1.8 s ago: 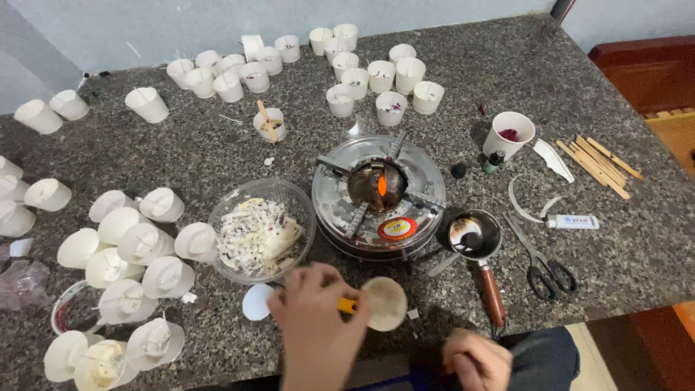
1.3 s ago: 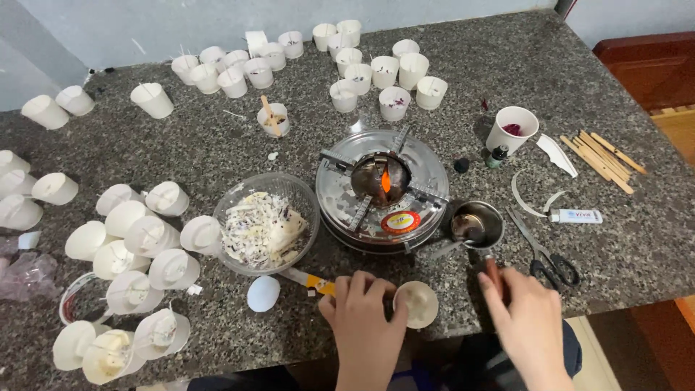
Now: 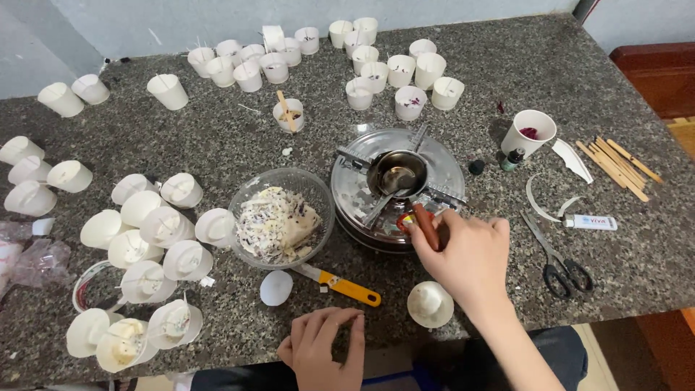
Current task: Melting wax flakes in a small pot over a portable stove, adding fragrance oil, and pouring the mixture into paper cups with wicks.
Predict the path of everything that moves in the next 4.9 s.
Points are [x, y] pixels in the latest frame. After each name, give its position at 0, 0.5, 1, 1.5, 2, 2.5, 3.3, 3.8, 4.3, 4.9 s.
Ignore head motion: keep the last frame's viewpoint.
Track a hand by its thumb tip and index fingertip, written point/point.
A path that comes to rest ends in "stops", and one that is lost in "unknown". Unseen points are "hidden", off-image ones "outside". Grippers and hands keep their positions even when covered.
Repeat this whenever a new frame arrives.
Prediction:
metal spoon: [384, 201] [392, 195] [390, 200] [347, 223] [302, 248] [302, 246] [304, 251] [306, 249] [303, 245] [429, 174]
left hand: [359, 315]/[362, 314] [342, 308]/[341, 306] [304, 291]/[282, 263] [320, 289]/[271, 261] [250, 216]/[244, 213] [254, 232]/[251, 226] [274, 264]/[267, 259] [277, 261]/[272, 255] [250, 256]/[250, 247] [245, 264]/[248, 255]
right hand: [415, 226]/[440, 239] [381, 236]/[381, 203] [377, 223]/[377, 215] [388, 239]/[375, 216] [322, 255]/[304, 243] [320, 248]/[307, 240] [328, 243]/[309, 247] [333, 240]/[315, 247] [337, 231]/[317, 238] [475, 174]/[447, 167]

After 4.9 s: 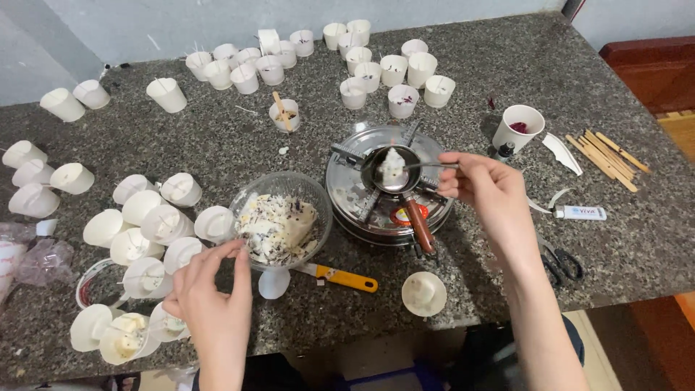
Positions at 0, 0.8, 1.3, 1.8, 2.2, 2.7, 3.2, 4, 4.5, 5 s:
metal spoon: [421, 165] [312, 241] [276, 253] [300, 239] [297, 250] [299, 241] [403, 166] [424, 181] [431, 172] [428, 162]
left hand: [245, 253]/[248, 245] [236, 284]/[247, 250] [231, 287]/[246, 256] [233, 281]/[252, 247] [240, 291]/[263, 271] [238, 292]/[258, 247] [373, 258]/[365, 244] [427, 225]/[398, 222] [397, 215]/[379, 214] [384, 206]/[364, 205]
right hand: [463, 163]/[437, 157] [352, 248]/[330, 242] [303, 256]/[285, 255] [332, 230]/[313, 233] [324, 237]/[306, 246] [335, 225]/[314, 235] [456, 167]/[430, 164] [447, 180]/[433, 177] [463, 170]/[444, 174] [468, 161]/[447, 160]

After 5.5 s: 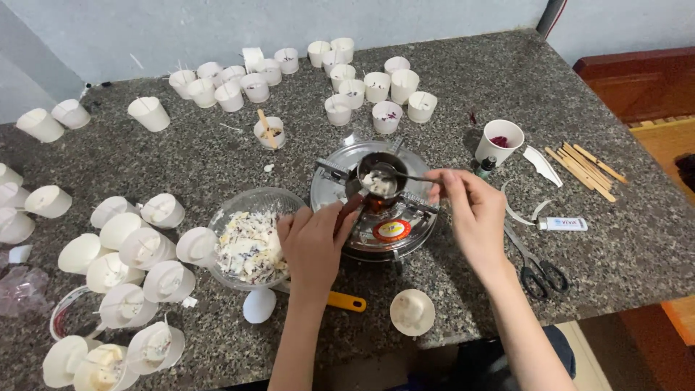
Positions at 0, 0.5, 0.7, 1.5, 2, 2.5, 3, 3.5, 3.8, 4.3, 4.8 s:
metal spoon: [409, 177] [406, 180] [401, 186] [401, 190] [401, 193] [391, 198] [402, 192] [395, 191] [404, 177] [398, 185] [401, 188]
right hand: [448, 172]/[424, 176] [437, 177]/[422, 182] [428, 177]/[413, 187] [427, 186]/[413, 194] [431, 186]/[418, 193] [407, 198]/[403, 198] [443, 181]/[422, 192] [422, 181]/[409, 192] [439, 173]/[421, 182] [428, 183]/[411, 189] [441, 179]/[418, 188]

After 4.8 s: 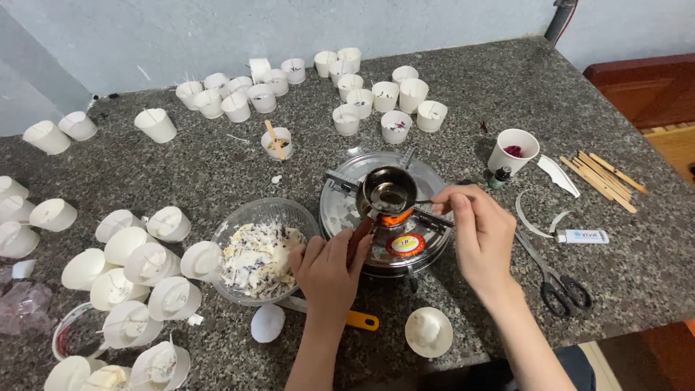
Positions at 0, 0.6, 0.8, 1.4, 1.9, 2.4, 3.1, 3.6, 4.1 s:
metal spoon: [416, 202] [417, 198] [419, 195] [413, 199] [415, 199] [412, 200] [407, 202] [404, 210] [404, 213]
right hand: [459, 193]/[434, 202] [456, 189]/[437, 199] [465, 189]/[439, 198] [449, 192]/[429, 200] [459, 191]/[434, 202] [447, 195]/[428, 205] [443, 196]/[424, 205] [429, 206]/[415, 214] [429, 211]/[416, 217]

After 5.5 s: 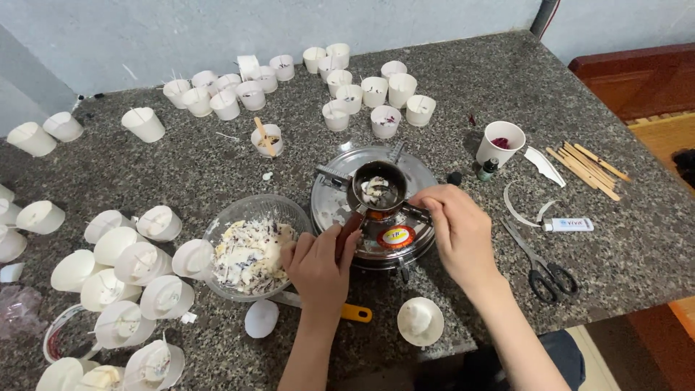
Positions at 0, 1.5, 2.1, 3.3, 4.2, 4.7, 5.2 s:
metal spoon: [404, 203] [407, 194] [407, 182] [403, 196] [393, 202] stops
right hand: [429, 196]/[415, 205] [438, 182]/[423, 190] [444, 179]/[421, 182] [433, 191]/[416, 194] [423, 202]/[405, 206] stops

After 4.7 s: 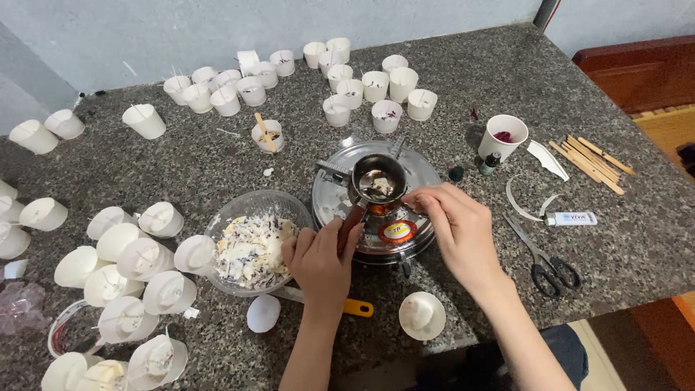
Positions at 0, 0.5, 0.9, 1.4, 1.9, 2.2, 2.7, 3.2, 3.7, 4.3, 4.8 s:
metal spoon: [394, 198] [397, 195] [388, 196] [395, 194] [386, 188] [403, 193] [401, 188] [410, 176] [404, 182] [404, 183] [395, 186]
right hand: [423, 194]/[408, 204] [421, 196]/[408, 201] [414, 197]/[399, 202] [419, 198]/[409, 203] [417, 194]/[401, 196] [434, 191]/[416, 196] [435, 176]/[413, 183] [457, 173]/[433, 172] [437, 184]/[417, 182] [448, 179]/[424, 181] [427, 187]/[410, 189]

